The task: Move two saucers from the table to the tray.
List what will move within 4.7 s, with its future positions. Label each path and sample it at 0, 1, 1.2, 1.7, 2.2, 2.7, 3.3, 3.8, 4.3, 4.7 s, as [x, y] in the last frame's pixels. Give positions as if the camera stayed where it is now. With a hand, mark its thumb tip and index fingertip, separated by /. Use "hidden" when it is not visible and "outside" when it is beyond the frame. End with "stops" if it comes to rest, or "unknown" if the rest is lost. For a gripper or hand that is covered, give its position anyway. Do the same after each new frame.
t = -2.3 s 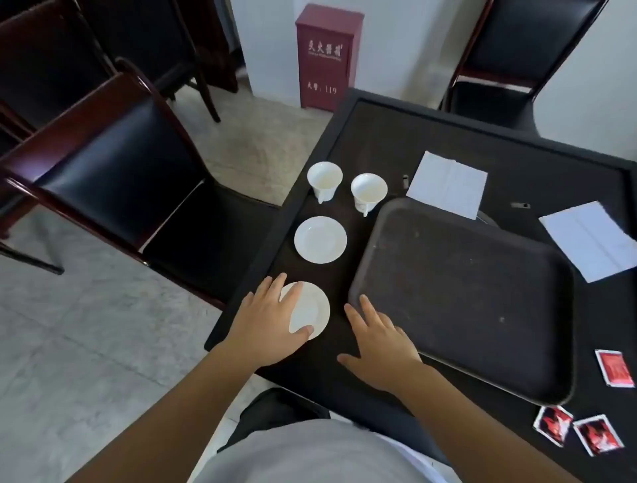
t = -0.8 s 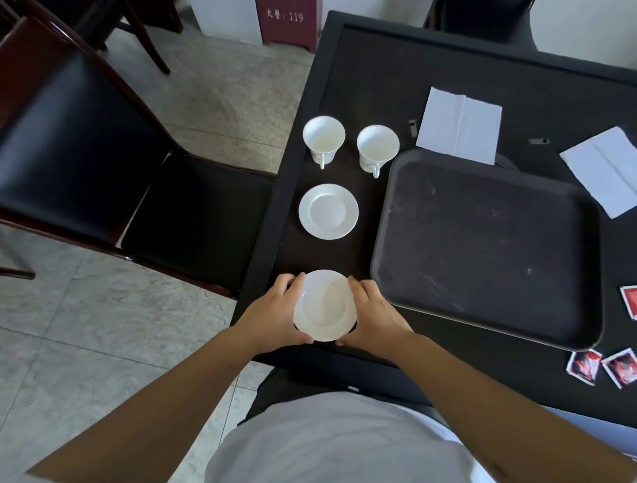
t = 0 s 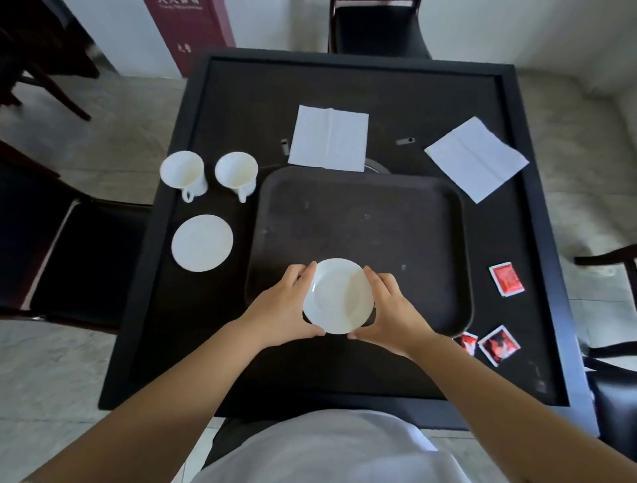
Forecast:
white saucer: [337, 296] [404, 223] stops
left hand: [325, 332]/[317, 263] [393, 251]/[381, 205] [393, 251]/[379, 206] [392, 254]/[378, 207] [355, 273]/[343, 227] [246, 291]/[232, 249] [192, 271]/[186, 234] [191, 267]/[189, 228] [192, 270]/[190, 230] [196, 284]/[192, 235]
right hand: [346, 336]/[362, 267] [411, 251]/[427, 208] [410, 249]/[427, 207] [411, 256]/[431, 209] [367, 284]/[389, 239] [274, 297]/[289, 249] [206, 272]/[218, 233] [204, 268]/[211, 222] [208, 273]/[210, 224] [214, 287]/[220, 232]

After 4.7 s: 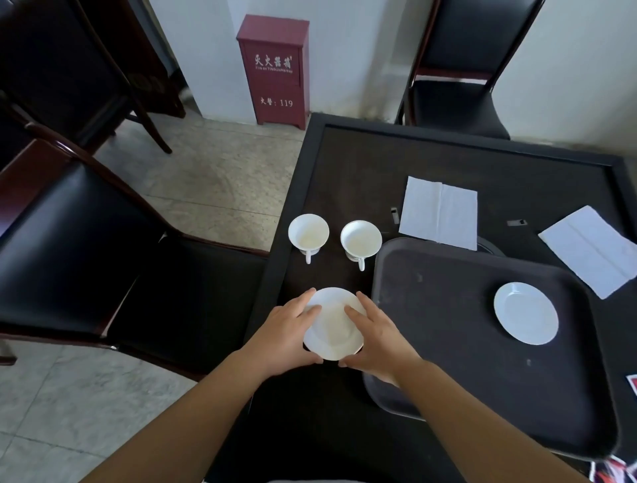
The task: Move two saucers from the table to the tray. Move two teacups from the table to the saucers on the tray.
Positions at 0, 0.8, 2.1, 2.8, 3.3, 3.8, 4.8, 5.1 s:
white saucer: [333, 324] [441, 342] [429, 294] stops
left hand: [323, 356]/[319, 301] [432, 376]/[423, 316] [422, 323]/[415, 282] [417, 334]/[404, 289] [417, 366]/[400, 315] [386, 323]/[368, 273] [364, 258]/[348, 218] [364, 262]/[348, 222]
right hand: [340, 361]/[346, 302] [450, 382]/[456, 324] [437, 323]/[441, 286] [436, 348]/[444, 301] [438, 383]/[445, 334] [404, 330]/[408, 296] [358, 259]/[368, 220] [359, 263]/[368, 223]

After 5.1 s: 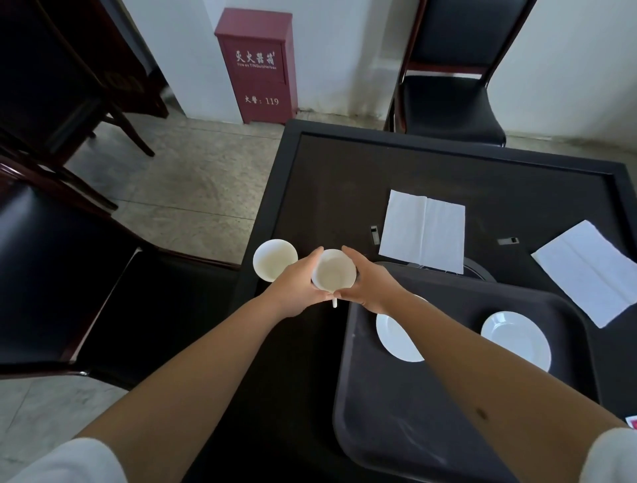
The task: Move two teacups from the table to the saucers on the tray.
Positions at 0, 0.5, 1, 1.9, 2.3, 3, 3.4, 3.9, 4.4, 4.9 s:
white teacup: [333, 272] [352, 317] [421, 396] [560, 399] [549, 358] [539, 347] stops
left hand: [335, 294]/[319, 248] [352, 350]/[338, 287] [412, 434]/[407, 357] [550, 429]/[542, 361] [541, 385]/[532, 326] [527, 371]/[523, 318] [529, 373]/[521, 318] [530, 373]/[526, 322] [536, 384]/[509, 324] [489, 457]/[459, 387]
right hand: [331, 295]/[342, 248] [353, 347]/[364, 285] [417, 433]/[436, 359] [563, 436]/[574, 367] [555, 390]/[563, 338] [545, 374]/[555, 326] [546, 377]/[554, 327] [547, 375]/[558, 326] [554, 393]/[580, 341] [531, 463]/[548, 396]

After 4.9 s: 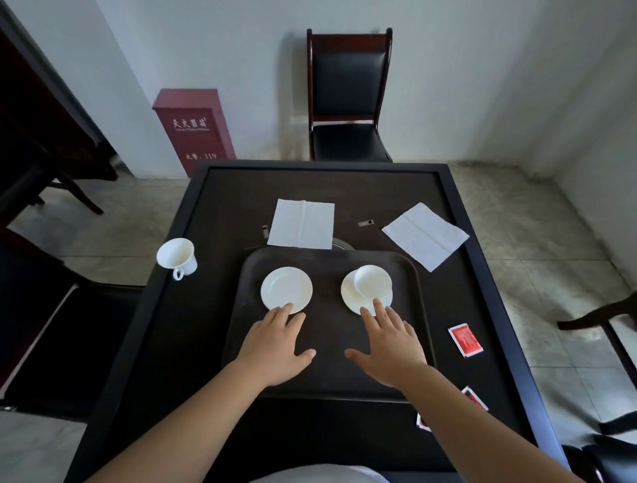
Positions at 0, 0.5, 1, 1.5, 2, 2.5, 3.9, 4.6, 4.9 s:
white teacup: [177, 256] [177, 256] [177, 256] [177, 256] [178, 254] [179, 255] [277, 264] [283, 278] [282, 280]
left hand: [314, 346]/[301, 310] [243, 348]/[230, 309] [165, 314]/[156, 284] [162, 267]/[155, 243] [175, 270]/[171, 240] [175, 273]/[171, 240] [272, 282]/[276, 248] [276, 295]/[275, 264] [276, 299]/[277, 265]
right hand: [345, 347]/[361, 304] [276, 348]/[291, 302] [193, 320]/[208, 280] [176, 271]/[194, 239] [179, 271]/[190, 238] [181, 273]/[193, 240] [280, 282]/[291, 247] [286, 294]/[296, 261] [287, 301]/[293, 263]

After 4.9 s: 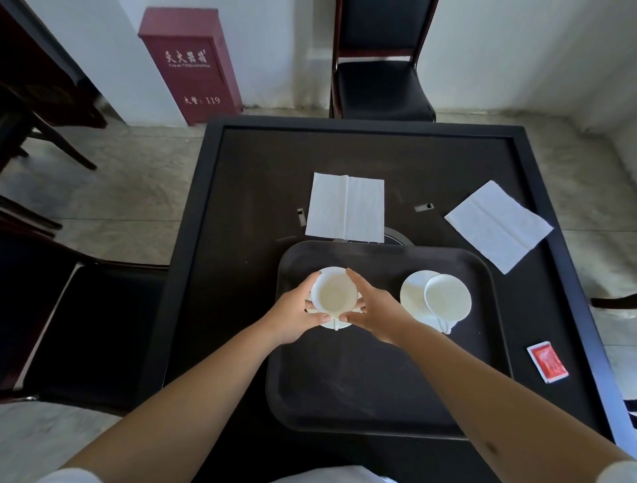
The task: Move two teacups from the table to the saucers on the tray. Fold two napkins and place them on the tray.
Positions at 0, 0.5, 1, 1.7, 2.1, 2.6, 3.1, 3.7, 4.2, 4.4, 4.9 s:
white paper napkin: [499, 226] [499, 226] [499, 226] [499, 226] [499, 226] [499, 226] [499, 226] [481, 240] [477, 237] [481, 235] [480, 232]
left hand: [329, 317]/[326, 272] [330, 313]/[308, 263] [330, 375]/[316, 315] [368, 425]/[363, 352] [436, 405]/[433, 335] [499, 310]/[499, 266] [500, 246]/[502, 220] [495, 213]/[512, 195] [497, 204]/[497, 202] [493, 195]/[499, 198] [478, 197]/[481, 201]
right hand: [340, 318]/[346, 269] [340, 319]/[361, 267] [355, 381]/[378, 325] [388, 436]/[425, 375] [444, 427]/[484, 369] [508, 335]/[529, 293] [512, 267]/[525, 245] [515, 226]/[525, 204] [514, 219]/[519, 215] [524, 217]/[527, 219] [529, 229]/[530, 228]

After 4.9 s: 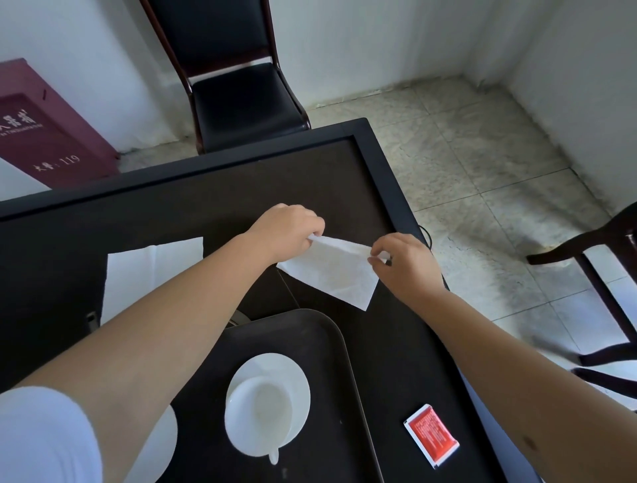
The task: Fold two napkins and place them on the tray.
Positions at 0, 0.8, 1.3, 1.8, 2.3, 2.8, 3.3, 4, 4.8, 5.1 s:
white paper napkin: [333, 269] [338, 273] [331, 285] [328, 332] outside outside outside outside outside outside
left hand: [307, 234]/[314, 237] [315, 251]/[324, 231] [299, 258]/[304, 262] [268, 316]/[273, 319] outside outside outside outside outside outside
right hand: [374, 259]/[374, 258] [365, 268]/[372, 245] [357, 277]/[358, 279] [374, 316]/[372, 315] outside outside outside outside outside outside

